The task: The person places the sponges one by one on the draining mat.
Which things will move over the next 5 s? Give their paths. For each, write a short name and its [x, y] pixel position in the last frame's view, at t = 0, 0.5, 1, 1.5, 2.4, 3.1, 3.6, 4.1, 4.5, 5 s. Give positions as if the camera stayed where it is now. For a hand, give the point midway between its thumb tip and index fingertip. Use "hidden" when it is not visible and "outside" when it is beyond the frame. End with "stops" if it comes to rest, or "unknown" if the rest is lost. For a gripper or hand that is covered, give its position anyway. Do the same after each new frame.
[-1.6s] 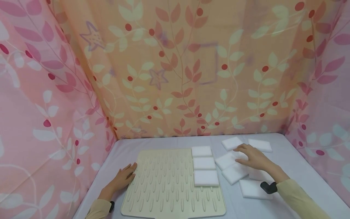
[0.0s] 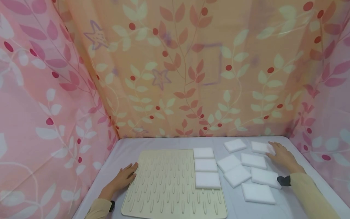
white rectangular sponge: [263, 148] [263, 148] [263, 148] [262, 147] [267, 146] [262, 148] [251, 149] [239, 153] [232, 156] [227, 163]
right hand: [268, 149] [269, 149] [268, 149] [267, 149] [272, 148] [268, 150] [257, 151] [245, 155] [237, 158] [232, 165]

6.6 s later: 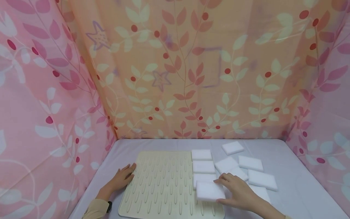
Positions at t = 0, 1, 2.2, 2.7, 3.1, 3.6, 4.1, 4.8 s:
white rectangular sponge: [211, 192] [207, 202] stops
white rectangular sponge: [258, 194] [258, 194] [258, 194] [258, 194] [258, 194] [258, 194] [253, 192] [243, 181]
right hand: [215, 193] [211, 204] [220, 185] [232, 187] [241, 191] [248, 195] [248, 194] [240, 182]

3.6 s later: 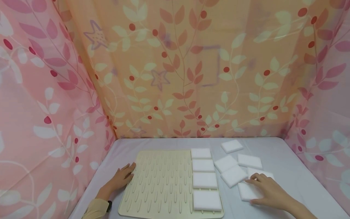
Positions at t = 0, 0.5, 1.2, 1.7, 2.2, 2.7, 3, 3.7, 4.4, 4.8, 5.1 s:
white rectangular sponge: [253, 192] [252, 190] [242, 179] [232, 173] [222, 170] [214, 165] [209, 162] [199, 156] [193, 153] [189, 150] [188, 150]
right hand: [247, 193] [248, 192] [239, 181] [229, 175] [221, 171] [214, 166] [208, 162] [199, 159] [194, 154] [190, 153] [189, 152]

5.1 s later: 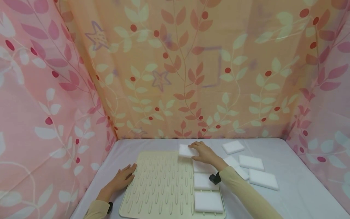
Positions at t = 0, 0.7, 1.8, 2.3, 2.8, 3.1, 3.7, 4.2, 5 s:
white rectangular sponge: [189, 151] [183, 153] stops
white rectangular sponge: [234, 147] [234, 147] [234, 147] [234, 147] [234, 147] [234, 147] [234, 147] [231, 146] [227, 142]
right hand: [190, 153] [183, 155] [183, 157] [189, 150] [205, 145] [215, 143] [229, 143] [230, 146] [225, 144]

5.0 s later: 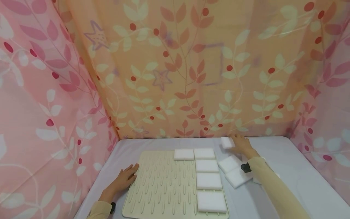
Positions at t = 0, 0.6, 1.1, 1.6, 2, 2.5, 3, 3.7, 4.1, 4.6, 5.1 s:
white rectangular sponge: [230, 142] [219, 142] [208, 145] [196, 153] [189, 159] [185, 164] [184, 164] stops
right hand: [228, 143] [219, 143] [209, 146] [197, 153] [190, 160] [185, 164] stops

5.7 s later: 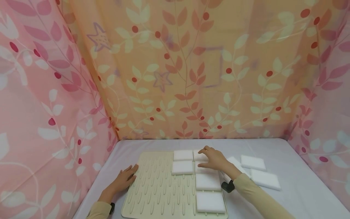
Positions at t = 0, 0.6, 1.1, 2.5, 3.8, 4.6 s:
white rectangular sponge: [253, 162] [253, 162] [253, 162] [252, 162] [252, 157] [243, 153]
right hand: [198, 161] [215, 159] [229, 159] [250, 164] [250, 158] [243, 153]

